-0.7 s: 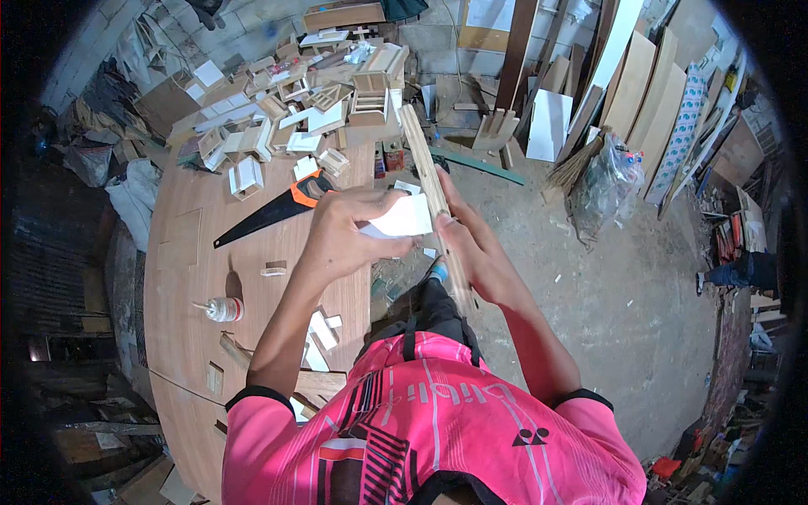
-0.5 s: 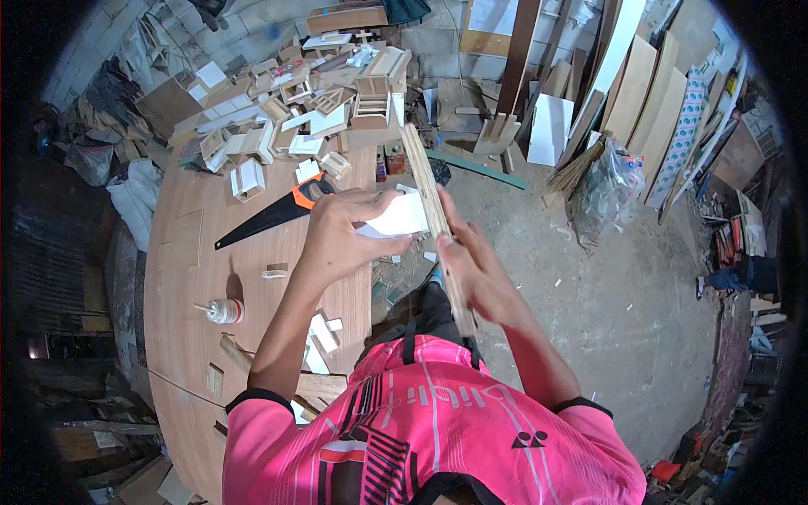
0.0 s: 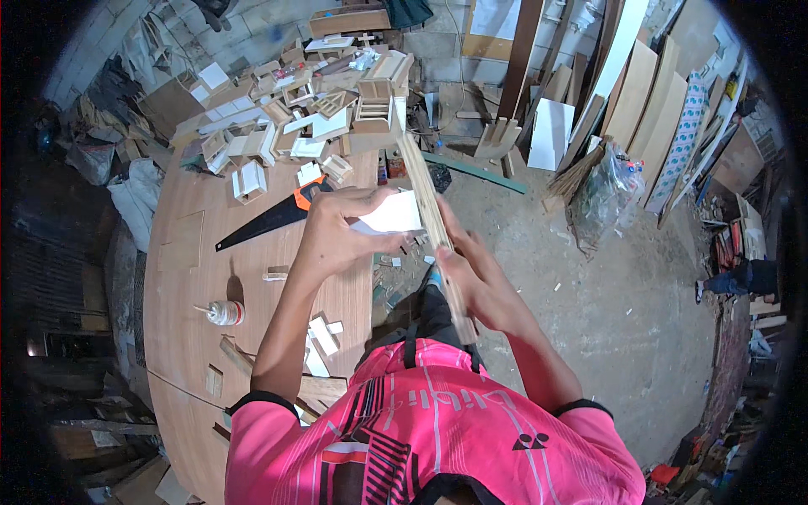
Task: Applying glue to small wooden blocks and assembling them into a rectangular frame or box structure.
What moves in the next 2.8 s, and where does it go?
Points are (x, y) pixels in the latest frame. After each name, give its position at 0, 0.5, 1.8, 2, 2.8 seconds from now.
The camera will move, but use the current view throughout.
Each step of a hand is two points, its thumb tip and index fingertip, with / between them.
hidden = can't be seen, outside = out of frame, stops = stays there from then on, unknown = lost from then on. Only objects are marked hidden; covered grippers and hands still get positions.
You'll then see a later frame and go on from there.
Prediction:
small white-sided wooden box assembly: (390, 215) (361, 219) (323, 337) (325, 345) (259, 334)
flat wooden sanding board: (434, 234) (422, 249) (298, 242) stops
left hand: (397, 241)/(396, 195) (380, 242)/(360, 198) (299, 354)/(309, 361) (301, 359)/(300, 359) (250, 341)/(253, 329)
right hand: (444, 246)/(444, 201) (420, 235)/(416, 230) (341, 311)/(325, 308) (339, 338)/(311, 321) (336, 319)/(329, 317)

